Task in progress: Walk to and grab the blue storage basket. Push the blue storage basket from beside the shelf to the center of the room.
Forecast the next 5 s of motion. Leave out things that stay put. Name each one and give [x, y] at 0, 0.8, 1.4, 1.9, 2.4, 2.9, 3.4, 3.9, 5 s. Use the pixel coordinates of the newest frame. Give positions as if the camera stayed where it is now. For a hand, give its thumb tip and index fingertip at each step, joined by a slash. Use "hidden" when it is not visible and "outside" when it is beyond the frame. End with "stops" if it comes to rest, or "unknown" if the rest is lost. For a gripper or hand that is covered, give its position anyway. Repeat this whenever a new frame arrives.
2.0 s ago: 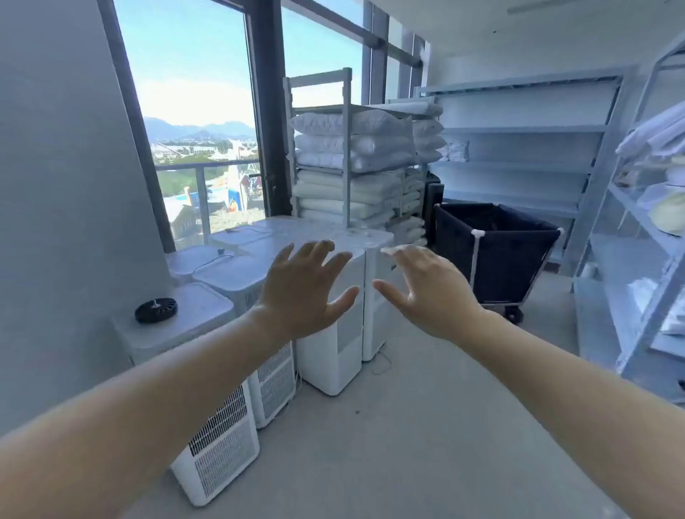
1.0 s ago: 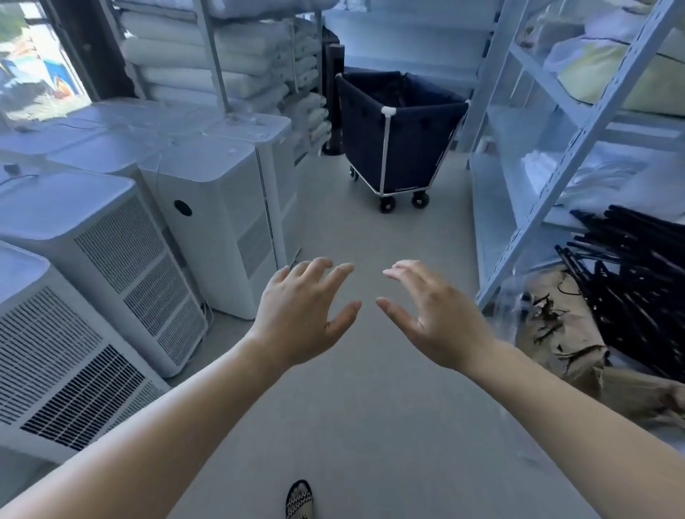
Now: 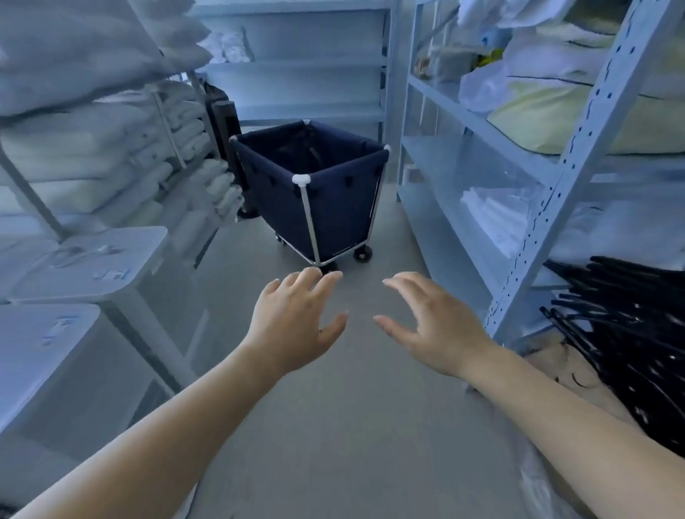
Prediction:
left hand: [345, 310]/[335, 272] [343, 156]/[340, 146] [383, 127]/[379, 128] [371, 119]/[367, 120] [365, 109]/[363, 109] [377, 107]/[375, 107] [378, 119]/[374, 119] [374, 139]/[369, 141] [371, 160]/[369, 160]
right hand: [377, 314]/[384, 278] [358, 149]/[361, 144] [392, 125]/[395, 126] [378, 117]/[380, 118] [374, 106]/[375, 108] [386, 104]/[387, 105] [383, 114]/[383, 115] [378, 136]/[376, 137] [382, 153]/[379, 155]

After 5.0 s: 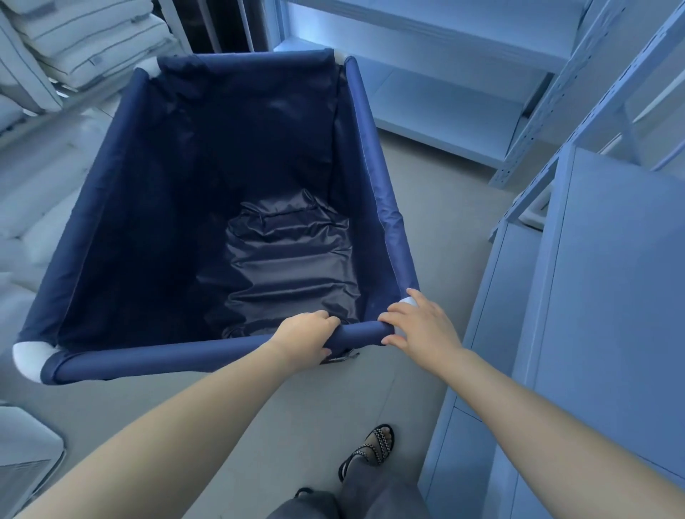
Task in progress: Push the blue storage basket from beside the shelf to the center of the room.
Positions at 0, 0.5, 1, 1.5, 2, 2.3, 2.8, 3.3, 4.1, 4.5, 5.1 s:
blue fabric wheeled storage basket: [236, 214] [236, 214] [236, 214] [236, 214] [236, 214] [236, 214] [236, 214] [236, 214] [236, 214] [236, 214] [251, 211]
left hand: [329, 343]/[333, 325] [240, 367]/[251, 348] [306, 316]/[310, 300] [406, 178]/[403, 170] [438, 95]/[431, 98] [440, 43]/[434, 45] [417, 6]/[412, 8] outside outside/[252, 2] [241, 3]/[231, 14] [270, 51]/[252, 57]
right hand: [381, 333]/[379, 318] [312, 365]/[306, 342] [362, 313]/[362, 285] [439, 194]/[439, 182] [463, 109]/[463, 101] [462, 49]/[463, 46] [438, 7]/[437, 8] outside outside outside [240, 24]/[233, 35]

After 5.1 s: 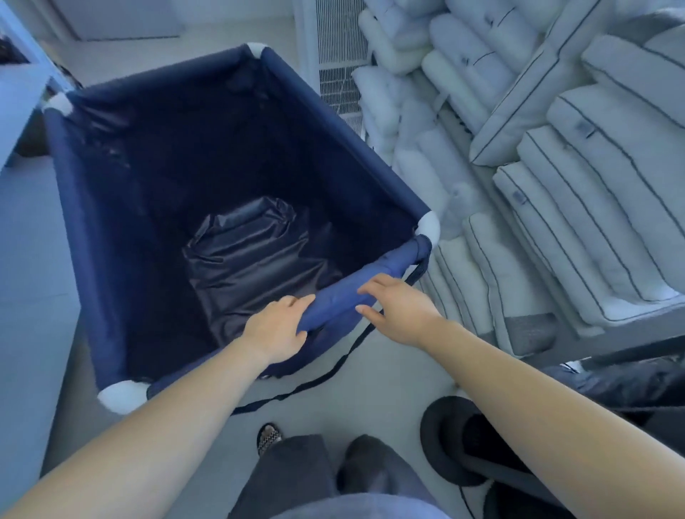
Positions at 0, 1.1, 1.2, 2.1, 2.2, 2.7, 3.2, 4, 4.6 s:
blue fabric wheeled storage basket: [230, 219] [223, 224] [226, 225] [243, 251] [244, 255] [253, 285] [265, 347] [225, 397] [222, 384]
left hand: [304, 327]/[311, 290] [248, 362]/[245, 341] [242, 365]/[242, 341] [192, 393]/[200, 369] [190, 399]/[197, 374] [188, 431]/[181, 402] outside/[178, 508] outside outside
right hand: [358, 302]/[360, 288] [317, 325]/[329, 293] [313, 326]/[328, 298] [283, 378]/[306, 352] [280, 386]/[305, 359] [287, 433]/[288, 401] [321, 507]/[315, 473] outside/[356, 494] outside/[363, 473]

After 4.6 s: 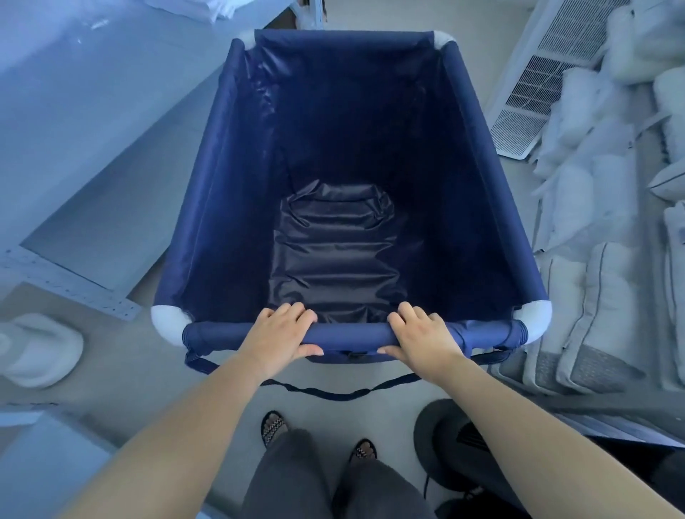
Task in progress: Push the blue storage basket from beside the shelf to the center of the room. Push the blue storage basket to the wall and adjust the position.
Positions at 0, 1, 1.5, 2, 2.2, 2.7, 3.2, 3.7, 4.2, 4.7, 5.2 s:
blue fabric wheeled storage basket: [348, 193] [335, 115] [342, 97] [362, 64] [368, 55] [374, 32] [377, 1] outside outside outside outside
left hand: [322, 349]/[308, 321] [290, 231]/[294, 214] [291, 200]/[293, 189] [301, 157]/[301, 150] [303, 143]/[304, 136] [312, 115]/[315, 108] [329, 76]/[331, 69] [338, 53]/[340, 46] [353, 23]/[354, 19] [363, 6]/[365, 3] outside
right hand: [378, 345]/[396, 325] [358, 239]/[382, 228] [357, 211]/[378, 204] [362, 168]/[380, 165] [366, 154]/[381, 152] [371, 126]/[384, 125] [379, 85]/[392, 84] [385, 62]/[396, 63] [396, 31]/[407, 33] [404, 15]/[414, 17] outside

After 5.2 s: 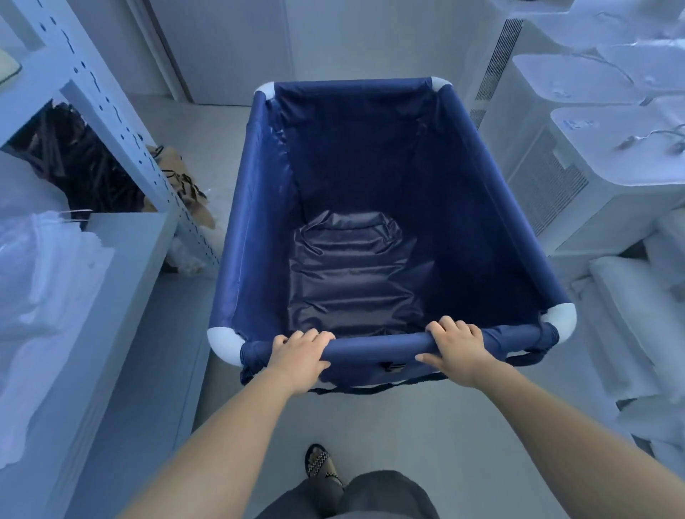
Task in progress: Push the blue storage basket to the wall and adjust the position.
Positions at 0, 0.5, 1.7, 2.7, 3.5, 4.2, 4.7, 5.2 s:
blue fabric wheeled storage basket: [369, 225] [368, 177] [349, 84] [336, 33] [333, 19] [329, 10] [339, 4] outside
left hand: [328, 354]/[331, 332] [325, 288]/[326, 274] [325, 161]/[327, 154] [305, 93]/[309, 92] [312, 74]/[309, 74] [302, 61]/[303, 61] [303, 48]/[304, 47] [312, 36]/[314, 36]
right hand: [414, 352]/[428, 333] [400, 289]/[411, 277] [380, 156]/[387, 152] [353, 93]/[361, 93] [348, 74]/[356, 74] [338, 61]/[348, 61] [335, 55]/[346, 56] [343, 40]/[353, 43]

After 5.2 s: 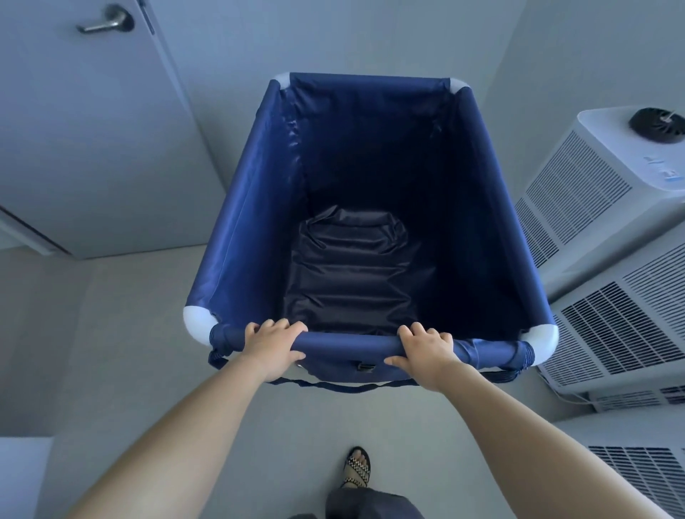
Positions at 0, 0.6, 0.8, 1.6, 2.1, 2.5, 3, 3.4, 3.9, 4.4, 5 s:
blue fabric wheeled storage basket: [371, 223] [366, 199] [361, 196] [343, 189] [341, 209] [333, 228] [336, 223] [352, 187] [371, 157] [394, 132] [384, 115]
left hand: [304, 345]/[305, 331] [299, 314]/[308, 301] [295, 312]/[307, 297] [259, 280]/[270, 272] [242, 292]/[255, 286] [223, 312]/[237, 307] [227, 307]/[241, 303] [257, 268]/[270, 264] [285, 228]/[295, 225] [310, 195]/[320, 192] [301, 170]/[314, 170]
right hand: [385, 354]/[402, 335] [387, 322]/[405, 307] [384, 319]/[403, 306] [333, 307]/[356, 299] [313, 328]/[339, 323] [295, 355]/[323, 349] [300, 348]/[327, 342] [326, 302]/[350, 298] [345, 259]/[366, 257] [364, 223]/[384, 223] [350, 201]/[368, 202]

